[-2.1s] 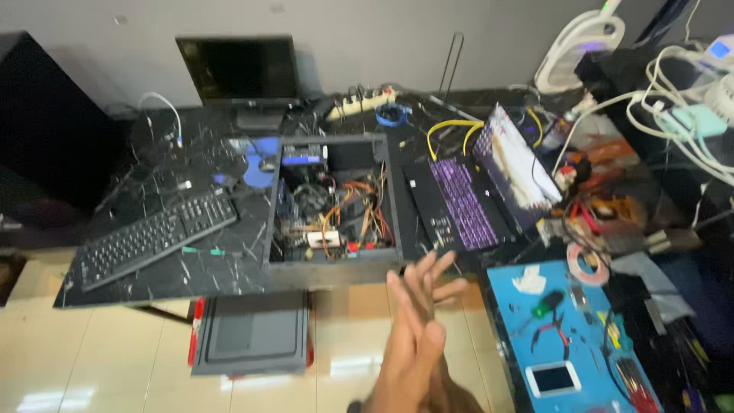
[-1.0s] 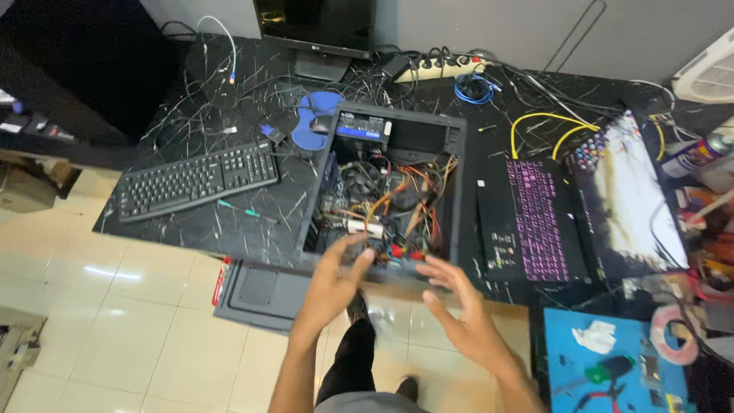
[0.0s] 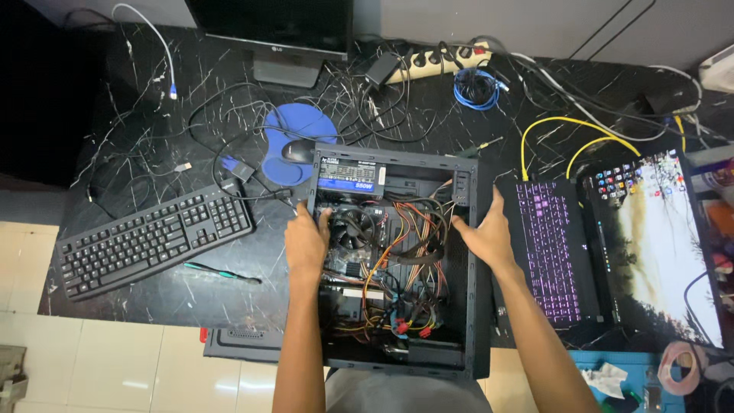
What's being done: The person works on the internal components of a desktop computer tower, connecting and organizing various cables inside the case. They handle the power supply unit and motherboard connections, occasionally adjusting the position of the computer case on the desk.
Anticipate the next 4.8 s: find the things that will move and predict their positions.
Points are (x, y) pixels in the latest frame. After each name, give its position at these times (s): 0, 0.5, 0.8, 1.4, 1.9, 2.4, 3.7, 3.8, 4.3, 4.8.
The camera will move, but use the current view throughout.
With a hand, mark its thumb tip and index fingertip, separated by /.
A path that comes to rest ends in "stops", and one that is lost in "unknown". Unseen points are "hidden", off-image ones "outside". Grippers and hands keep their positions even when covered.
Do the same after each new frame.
open black computer tower case: (398, 258) (396, 256) (397, 250) (401, 195) (395, 207) (395, 236) (387, 267) stops
left hand: (327, 210)/(308, 208) (323, 207)/(303, 203) (315, 204)/(298, 201) (303, 177)/(282, 173) (309, 174)/(292, 172) (321, 194)/(302, 193) (316, 224)/(295, 223) (316, 224)/(295, 222) (383, 341)/(391, 337) (389, 349)/(396, 343)
right hand: (454, 219)/(495, 186) (465, 221)/(485, 199) (470, 208)/(491, 182) (508, 190)/(555, 146) (490, 178)/(528, 138) (472, 198)/(492, 170) (462, 231)/(485, 201) (462, 229)/(483, 199) (412, 311)/(407, 305) (412, 339)/(409, 340)

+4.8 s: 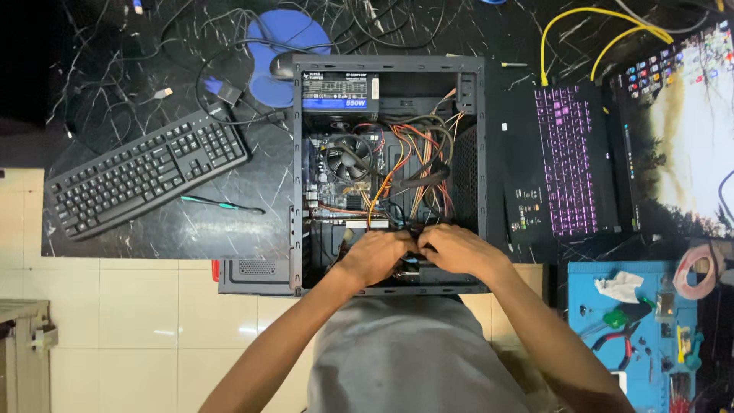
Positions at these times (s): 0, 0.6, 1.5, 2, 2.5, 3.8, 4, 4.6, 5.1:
bundle of multicolored power supply wires: (407, 203) (429, 215) (432, 220) (434, 217) (438, 212) (436, 210) (437, 211) (436, 215) (433, 218)
left hand: (401, 263)/(408, 257) (398, 259)/(409, 259) (394, 256)/(404, 254) (393, 260)/(400, 259) (397, 257)/(396, 260) (394, 265)/(399, 257) (392, 264)/(396, 260) stops
right hand: (425, 251)/(421, 254) (424, 249)/(429, 253) (420, 247)/(430, 255) (417, 247)/(432, 257) stops

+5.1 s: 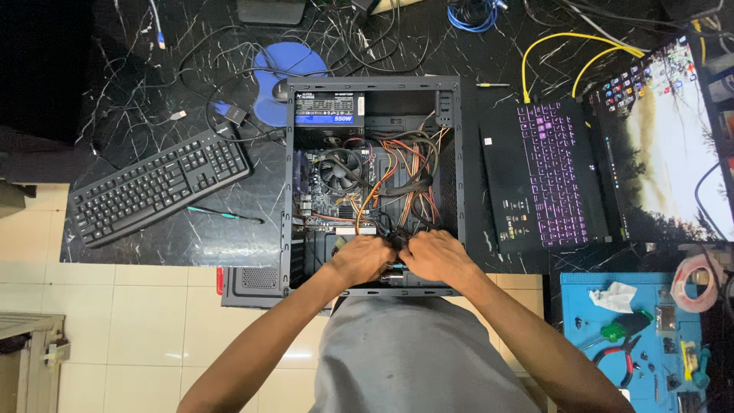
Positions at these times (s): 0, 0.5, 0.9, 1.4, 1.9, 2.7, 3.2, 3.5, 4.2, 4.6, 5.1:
left hand: (382, 267)/(380, 267) (379, 269)/(381, 269) (379, 268)/(382, 268) (363, 267)/(367, 261) (371, 259)/(381, 247) (353, 274)/(365, 263) (362, 279)/(367, 271) (363, 277)/(366, 269) (362, 273)/(364, 267) (339, 268)/(338, 262) (349, 279)/(349, 273)
right hand: (404, 245)/(422, 262) (402, 250)/(422, 261) (405, 251)/(422, 257) (405, 246)/(421, 258) (404, 247)/(420, 265) (392, 241)/(401, 262) (392, 241)/(399, 262) (391, 244)/(400, 263) (391, 245)/(400, 258) (391, 243)/(405, 260) (392, 244)/(403, 267)

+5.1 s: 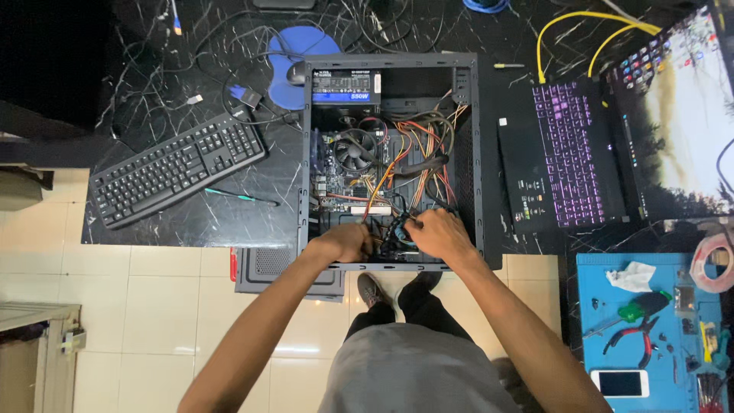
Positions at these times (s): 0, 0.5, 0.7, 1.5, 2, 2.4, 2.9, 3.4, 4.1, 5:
left hand: (365, 257)/(364, 253) (377, 216)/(368, 220) (387, 223)/(375, 226) (375, 215)/(365, 220) (401, 193)/(381, 186) (417, 191)/(379, 210) (417, 196)/(379, 195) (417, 203)/(380, 198) (409, 194)/(382, 206) (398, 189)/(380, 207)
right hand: (409, 221)/(420, 244) (407, 228)/(415, 245) (404, 229)/(411, 243) (402, 154)/(405, 161) (389, 141)/(385, 141) (384, 137)/(383, 138) stops

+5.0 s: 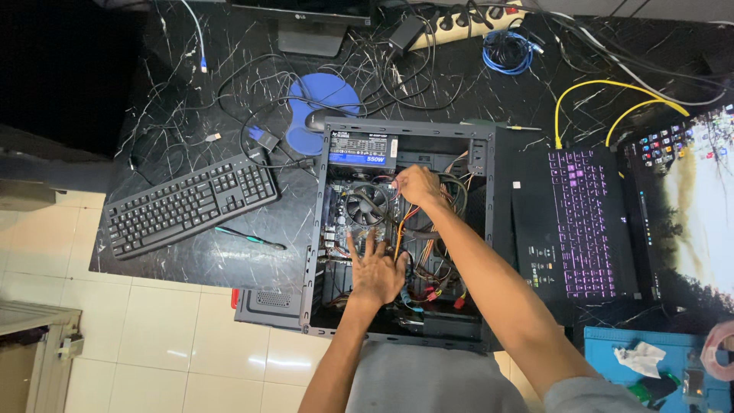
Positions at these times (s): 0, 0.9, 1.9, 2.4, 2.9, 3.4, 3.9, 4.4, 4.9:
left hand: (408, 254)/(389, 266) (405, 259)/(390, 258) (395, 243)/(375, 240) (395, 242)/(367, 237) (392, 240)/(365, 237) (372, 233)/(366, 237) (385, 240)/(366, 236) (386, 240)/(367, 237) (379, 239)/(367, 238)

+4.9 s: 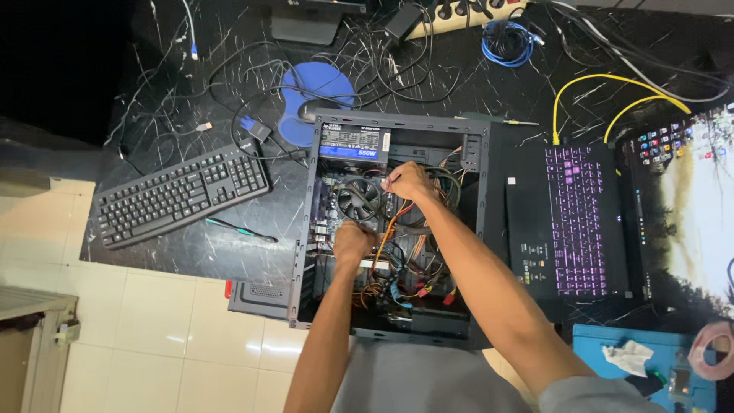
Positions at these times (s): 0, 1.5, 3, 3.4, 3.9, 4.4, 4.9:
open black computer tower case: (393, 224) (393, 224) (374, 223) stops
left hand: (369, 235)/(357, 233) (326, 201)/(323, 191) (314, 151)/(315, 152) (314, 152)/(315, 152) (315, 157)/(322, 147) (310, 158)/(319, 144) (308, 158)/(306, 137)
right hand: (384, 184)/(387, 180) (369, 167)/(365, 161) (304, 123)/(325, 112) (298, 125)/(326, 119) (294, 129)/(321, 118) (299, 129)/(324, 118) (301, 130)/(322, 114)

